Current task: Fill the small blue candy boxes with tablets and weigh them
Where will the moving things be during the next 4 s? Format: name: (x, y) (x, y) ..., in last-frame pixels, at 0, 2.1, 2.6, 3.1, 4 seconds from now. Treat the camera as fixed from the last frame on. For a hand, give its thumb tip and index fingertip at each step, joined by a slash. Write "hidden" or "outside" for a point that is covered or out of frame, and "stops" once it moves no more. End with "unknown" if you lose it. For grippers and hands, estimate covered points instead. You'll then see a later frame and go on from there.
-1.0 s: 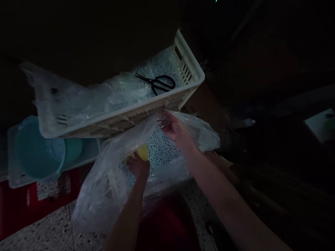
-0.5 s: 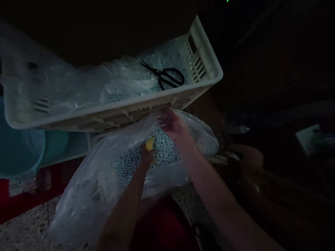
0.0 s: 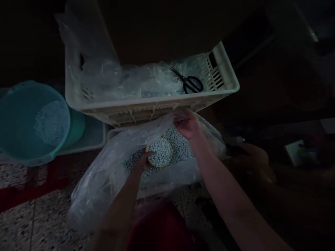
small yellow bowl: (160, 152) (157, 173) (156, 162) (155, 155) (146, 159)
large clear plastic bag: (149, 167) (141, 169) (147, 171) stops
left hand: (153, 153)/(151, 146) (144, 185)/(152, 159) unknown
right hand: (183, 111)/(181, 109) (188, 135)/(185, 126) unknown

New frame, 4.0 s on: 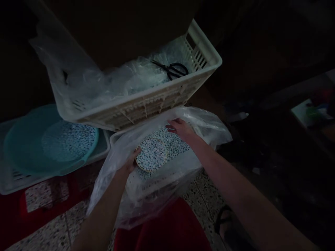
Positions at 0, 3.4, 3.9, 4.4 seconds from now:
small yellow bowl: (151, 153) hidden (153, 177) (54, 186)
right hand: (168, 120)/(170, 121) (173, 145)/(172, 139) (164, 135)/(165, 126) (163, 142)/(164, 139)

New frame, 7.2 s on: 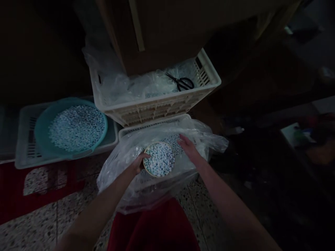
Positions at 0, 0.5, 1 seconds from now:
small yellow bowl: (159, 159) (68, 168) (20, 128)
left hand: (150, 157)/(152, 154) (39, 175)/(56, 165) (22, 127)/(4, 123)
right hand: (177, 140)/(178, 135) (141, 144)/(145, 142) (79, 143)/(84, 136)

